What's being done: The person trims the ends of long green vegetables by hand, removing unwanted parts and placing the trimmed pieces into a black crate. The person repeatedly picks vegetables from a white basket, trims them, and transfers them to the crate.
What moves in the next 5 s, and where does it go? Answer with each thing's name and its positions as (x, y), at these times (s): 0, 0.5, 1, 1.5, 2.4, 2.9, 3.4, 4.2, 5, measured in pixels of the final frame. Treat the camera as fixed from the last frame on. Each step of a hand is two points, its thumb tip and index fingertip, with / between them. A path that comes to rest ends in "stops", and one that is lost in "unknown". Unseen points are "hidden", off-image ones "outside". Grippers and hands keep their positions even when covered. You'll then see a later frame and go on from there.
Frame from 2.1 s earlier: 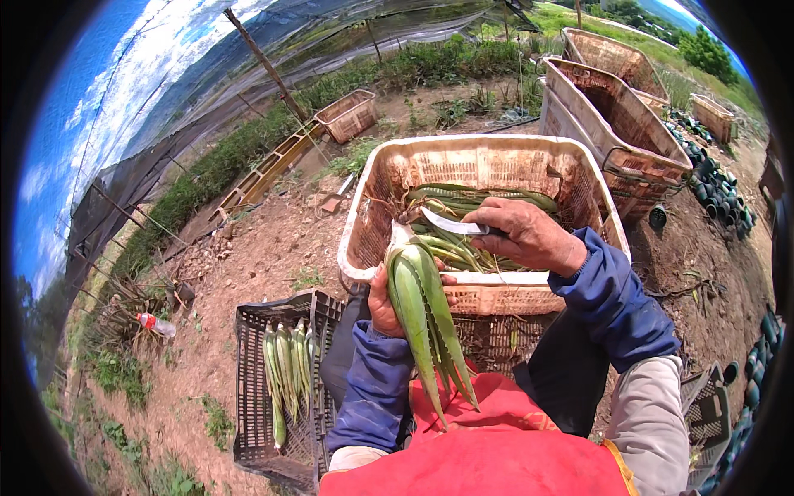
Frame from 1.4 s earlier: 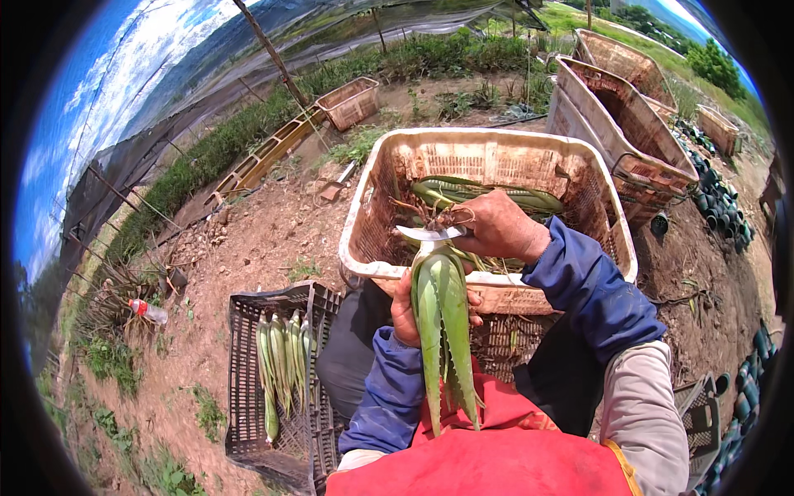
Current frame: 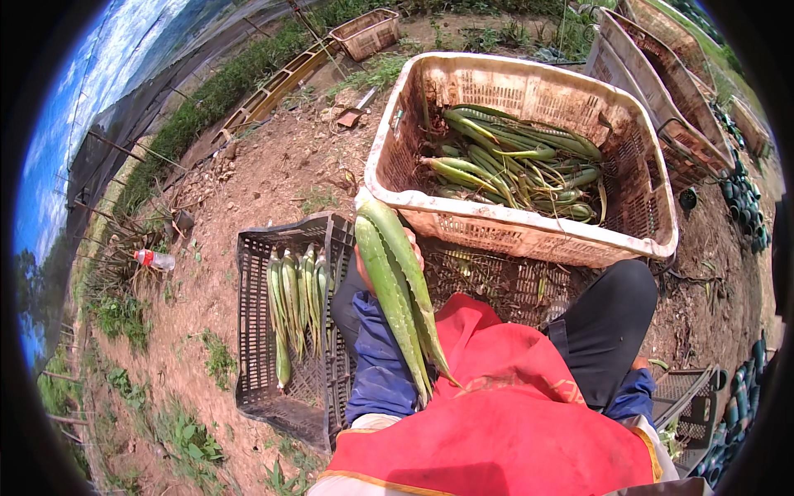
green aloe plant: (397, 283) (447, 250) (481, 237) (488, 229) (491, 243) (490, 227) (483, 240) (299, 305) (284, 318)
single dark green aloe leaf: hidden hidden hidden hidden hidden hidden (545, 206) (581, 185) (646, 161)
left hand: (346, 241)/(397, 225) (435, 241)/(441, 195) (509, 243)/(471, 181) (514, 232)/(478, 176) (487, 225)/(486, 190) (515, 243)/(469, 189) (452, 240)/(511, 197) (262, 326)/(269, 304) (268, 342)/(275, 341)
right hand: (629, 355)/(631, 353) (664, 170)/(645, 155) (501, 194)/(490, 171) (503, 186)/(498, 162) (502, 172)/(493, 158) (493, 168)/(492, 157) (493, 150)/(487, 154) (562, 105)/(556, 102) (681, 93)/(665, 88)

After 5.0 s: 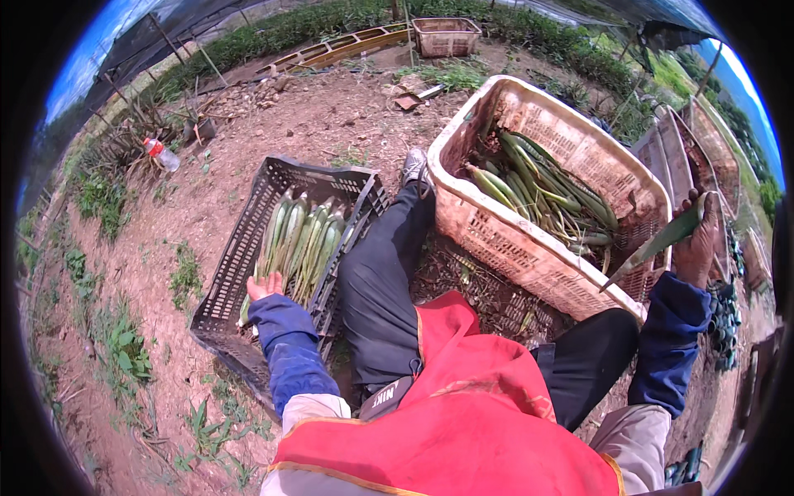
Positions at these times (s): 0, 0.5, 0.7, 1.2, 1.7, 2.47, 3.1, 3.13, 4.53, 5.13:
green aloe plant: (273, 258) (289, 278) stops
yellow-green aloe plant with a broken leaf: (494, 188) (494, 188) (494, 188) (494, 188) (491, 190) (582, 129) (528, 217) (528, 219) (519, 243) (528, 252)
left hand: (247, 276)/(252, 278) (286, 182)/(297, 178) (318, 172)/(331, 166) (349, 183)/(361, 183) (356, 178)/(365, 178) (370, 183)/(379, 185) (516, 191)/(536, 183) (517, 198)/(540, 189) (493, 205)/(539, 223) (517, 227)/(541, 239)
right hand: (710, 198)/(698, 190) (691, 474)/(693, 475) outside (653, 246)/(652, 234) (493, 194)/(493, 181) (598, 109)/(595, 90) (544, 172)/(533, 148) (540, 175)/(528, 154) (563, 188)/(551, 197) (559, 204)/(573, 200)

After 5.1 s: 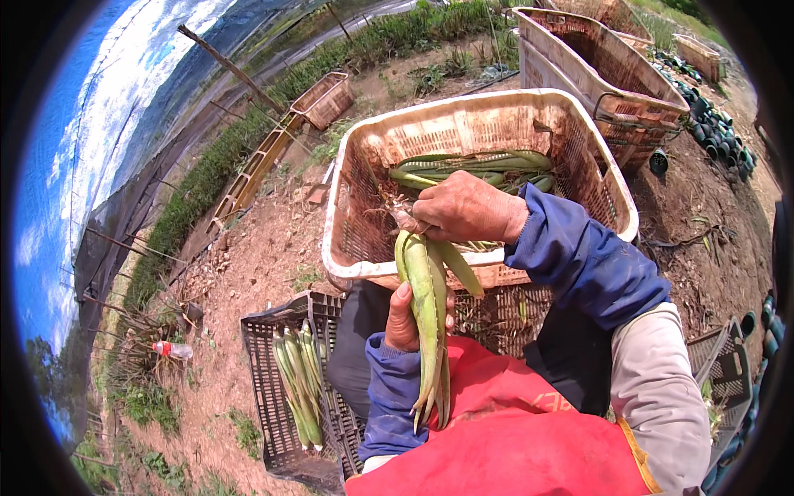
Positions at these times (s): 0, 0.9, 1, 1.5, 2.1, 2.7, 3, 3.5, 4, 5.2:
left hand: (400, 284)/(438, 269) (387, 293)/(438, 264) (392, 292)/(440, 262) (394, 290)/(446, 268) (400, 286)/(441, 268) (409, 288)/(450, 275) (389, 295)/(450, 275) (376, 308)/(444, 291) (382, 306)/(450, 295) (386, 304)/(464, 292)
right hand: (425, 233)/(435, 219) (421, 229)/(432, 232) (423, 227)/(435, 231) (415, 219)/(438, 213) (407, 233)/(414, 233) (404, 197)/(415, 224) (405, 218)/(398, 239) (403, 236)/(395, 250) (418, 229)/(425, 234) (423, 231)/(417, 228)

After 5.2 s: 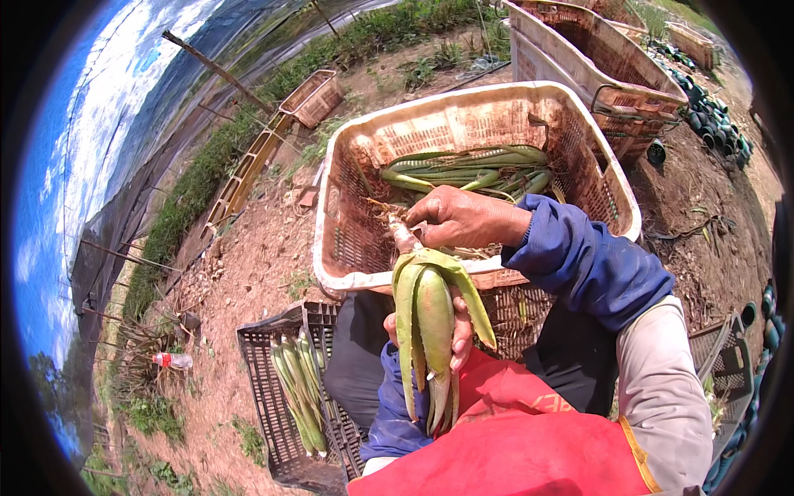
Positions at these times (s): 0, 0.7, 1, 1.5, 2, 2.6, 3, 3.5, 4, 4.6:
yellow-green aloe plant with a broken leaf: (429, 312) (455, 295) (410, 273) (431, 273) (429, 273) (433, 279) (434, 279) (437, 282) (434, 281) (432, 301)
left hand: (380, 320)/(462, 305) (440, 315)/(469, 283) (428, 276)/(415, 253) (438, 291)/(413, 265) (423, 291)/(426, 256) (451, 298)/(444, 266) (445, 303)/(436, 259) (443, 304)/(438, 261) (450, 299)/(439, 265) (408, 320)/(444, 272)
right hand: (417, 242)/(411, 238) (415, 219)/(432, 225) (418, 205)/(416, 210) (410, 210)/(405, 213) (410, 189)/(405, 211) (428, 216)/(425, 219) (430, 224)/(429, 224) (439, 229)/(434, 224) (430, 223)/(425, 221) (412, 228)/(404, 231)

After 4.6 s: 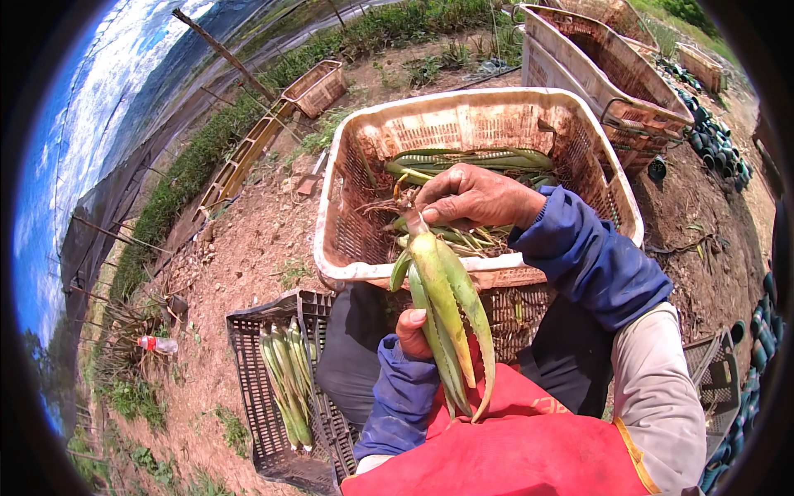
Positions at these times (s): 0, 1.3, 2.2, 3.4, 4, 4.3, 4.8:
yellow-green aloe plant with a broken leaf: (440, 295) (409, 270) (411, 270) (435, 278) (440, 298) (433, 307) (398, 296)
single yellowish aloe leaf: hidden hidden hidden (471, 252) (500, 252) (502, 311) (607, 175)
left hand: (414, 313)/(452, 268) (432, 281)/(395, 245) (442, 282)/(391, 248) (413, 281)/(442, 259) (428, 322)/(456, 277) (381, 315)/(455, 284) (387, 301)/(409, 271)
right hand: (427, 220)/(416, 222) (411, 212)/(409, 218) (417, 225)/(426, 221) (409, 209)/(422, 211) (421, 217)/(429, 224) (401, 273)/(401, 271) (592, 114)/(584, 107)

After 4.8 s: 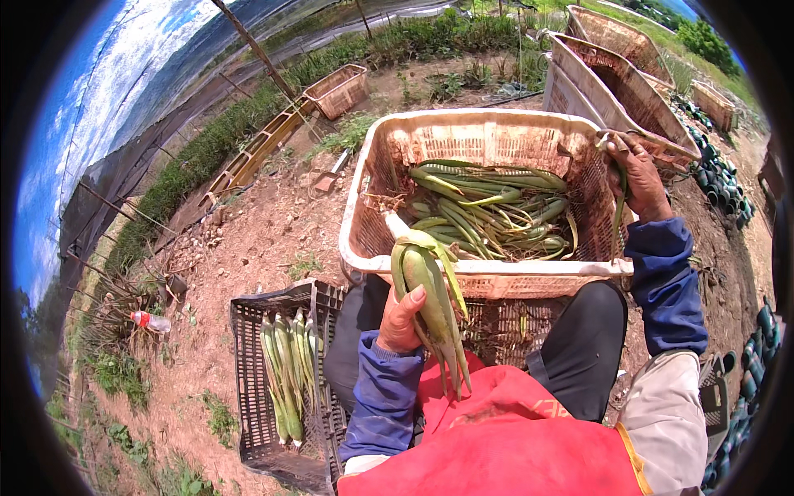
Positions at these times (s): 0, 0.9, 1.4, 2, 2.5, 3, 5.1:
yellow-green aloe plant with a broken leaf: (426, 288) (447, 276) (429, 279) (449, 275) (449, 277) (463, 273) (460, 262)
left hand: (416, 291)/(436, 266) (460, 293)/(460, 254) (454, 295)/(434, 243) (473, 280)/(448, 239) (452, 285)/(457, 255) (452, 292)/(456, 248) (468, 258)/(460, 244)
right hand: (610, 143)/(604, 136) (713, 267)/(710, 259) (433, 252)/(427, 232) (461, 233)/(460, 221) (457, 220)/(450, 217) (447, 219)/(447, 224) (467, 215)/(474, 205)

